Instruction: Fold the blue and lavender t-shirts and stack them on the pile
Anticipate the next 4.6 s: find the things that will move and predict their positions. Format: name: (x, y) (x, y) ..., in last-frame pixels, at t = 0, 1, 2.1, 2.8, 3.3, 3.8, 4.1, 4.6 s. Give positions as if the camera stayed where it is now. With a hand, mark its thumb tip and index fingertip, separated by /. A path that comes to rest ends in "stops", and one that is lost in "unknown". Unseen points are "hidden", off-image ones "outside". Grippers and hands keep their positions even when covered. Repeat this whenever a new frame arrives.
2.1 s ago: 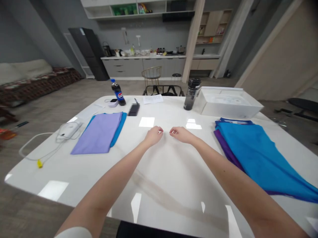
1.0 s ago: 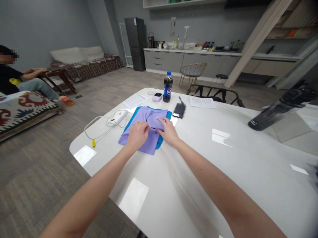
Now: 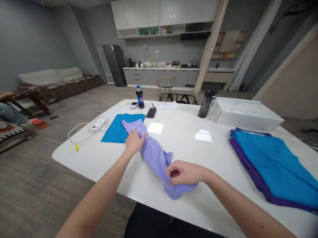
lavender t-shirt: (155, 156) (192, 158) (186, 148) (183, 143) (181, 144) (184, 141) (186, 138) (186, 137)
left hand: (145, 135)/(136, 130) (193, 129)/(196, 130) (190, 132)/(189, 130) (156, 113)/(156, 113) (161, 124)/(162, 122) (163, 126)/(162, 122) (164, 124)/(163, 120) (174, 127)/(172, 123)
right hand: (172, 184)/(175, 182) (193, 170)/(194, 160) (190, 129)/(190, 130) (178, 125)/(180, 124) (167, 123)/(170, 126) (211, 124)/(211, 122) (213, 123)/(214, 118) (190, 132)/(193, 128)

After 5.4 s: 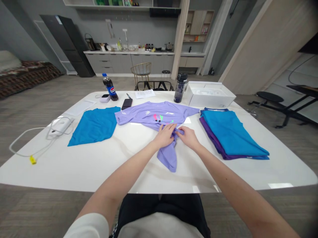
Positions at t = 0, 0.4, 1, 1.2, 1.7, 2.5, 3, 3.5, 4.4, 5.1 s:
lavender t-shirt: (161, 124) (158, 131) (153, 136) (154, 140) (154, 146) (156, 144) (156, 143) (157, 145) (156, 146) (156, 137)
left hand: (172, 136)/(177, 126) (146, 152)/(147, 153) (134, 173)/(139, 172) (117, 177)/(122, 177) (108, 194)/(113, 192) (148, 150)/(146, 140) (145, 131)/(141, 124) (139, 122)/(134, 117) (136, 113)/(134, 110) (137, 101)/(135, 100)
right hand: (176, 131)/(177, 131) (168, 155)/(167, 148) (170, 166)/(164, 158) (178, 170)/(169, 161) (206, 188)/(197, 183) (175, 152)/(175, 143) (170, 131)/(172, 125) (173, 121)/(177, 116) (177, 112)/(180, 110) (174, 101)/(175, 102)

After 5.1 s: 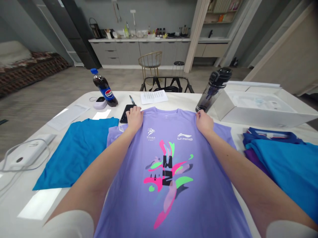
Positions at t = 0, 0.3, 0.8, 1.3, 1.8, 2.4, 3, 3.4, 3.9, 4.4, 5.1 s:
lavender t-shirt: (168, 173) (168, 176) (167, 176) (167, 172) (167, 173) (169, 186) (172, 194) (171, 209) (174, 234) (170, 204) (174, 186)
left hand: (142, 113)/(140, 110) (138, 126)/(135, 120) (136, 133)/(132, 123) (157, 123)/(153, 116) (166, 132)/(163, 123) (168, 173)/(164, 154) (174, 204)/(172, 178) outside outside outside/(173, 204) (186, 190)/(182, 168)
right hand: (198, 114)/(198, 114) (198, 126)/(201, 122) (205, 135)/(209, 128) (180, 125)/(183, 119) (176, 132)/(177, 123) (176, 172)/(177, 154) (190, 201)/(187, 177) outside outside outside/(191, 203) (199, 151)/(198, 142)

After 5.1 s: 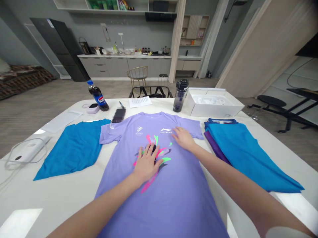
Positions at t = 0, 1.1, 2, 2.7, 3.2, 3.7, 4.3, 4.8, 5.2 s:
lavender t-shirt: (155, 161) (154, 159) (150, 155) (148, 157) (144, 160) (144, 163) (143, 168) (140, 172) (135, 191)
left hand: (162, 159)/(160, 146) (170, 117)/(172, 115) (152, 108)/(153, 113) (144, 115)/(143, 117) (146, 124)/(146, 119) (147, 127)/(146, 121) (151, 151)/(156, 145) (158, 169)/(167, 166) (158, 192)/(165, 189)
right hand: (173, 135)/(173, 130) (195, 122)/(196, 122) (154, 108)/(154, 112) (164, 109)/(165, 110) (158, 114)/(159, 110) (156, 120)/(158, 114) (165, 159)/(163, 154) (180, 212)/(185, 206) outside

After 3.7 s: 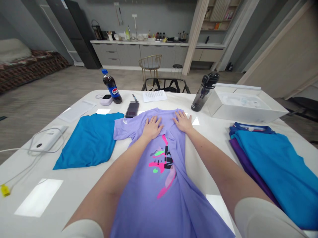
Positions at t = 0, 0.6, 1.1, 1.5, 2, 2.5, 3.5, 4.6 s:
lavender t-shirt: (157, 164) (158, 172) (157, 179) (156, 207) (157, 204) (157, 215) (157, 206) (157, 166)
left hand: (163, 126)/(162, 119) (168, 155)/(173, 148) (176, 178)/(187, 175) (178, 207)/(186, 204) outside outside outside (122, 122)/(120, 119)
right hand: (173, 118)/(175, 112) (183, 167)/(181, 159) (202, 232)/(207, 226) outside outside outside outside (138, 114)/(139, 115)

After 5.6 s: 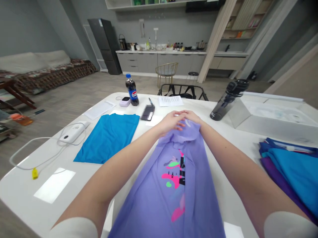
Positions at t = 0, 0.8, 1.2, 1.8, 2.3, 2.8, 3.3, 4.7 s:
lavender t-shirt: (174, 175) (175, 173) (177, 173) (177, 174) (180, 194) (180, 210) (188, 211) (193, 228)
left hand: (181, 113)/(180, 113) (169, 117)/(169, 117) (171, 121)/(171, 117) (177, 153)/(175, 141) (154, 184)/(150, 177) outside/(132, 232) outside outside
right hand: (177, 114)/(177, 116) (192, 129)/(192, 129) (193, 126)/(196, 121) (182, 140)/(185, 132) (173, 168)/(165, 157) (166, 173)/(162, 171) (186, 187)/(182, 183) outside

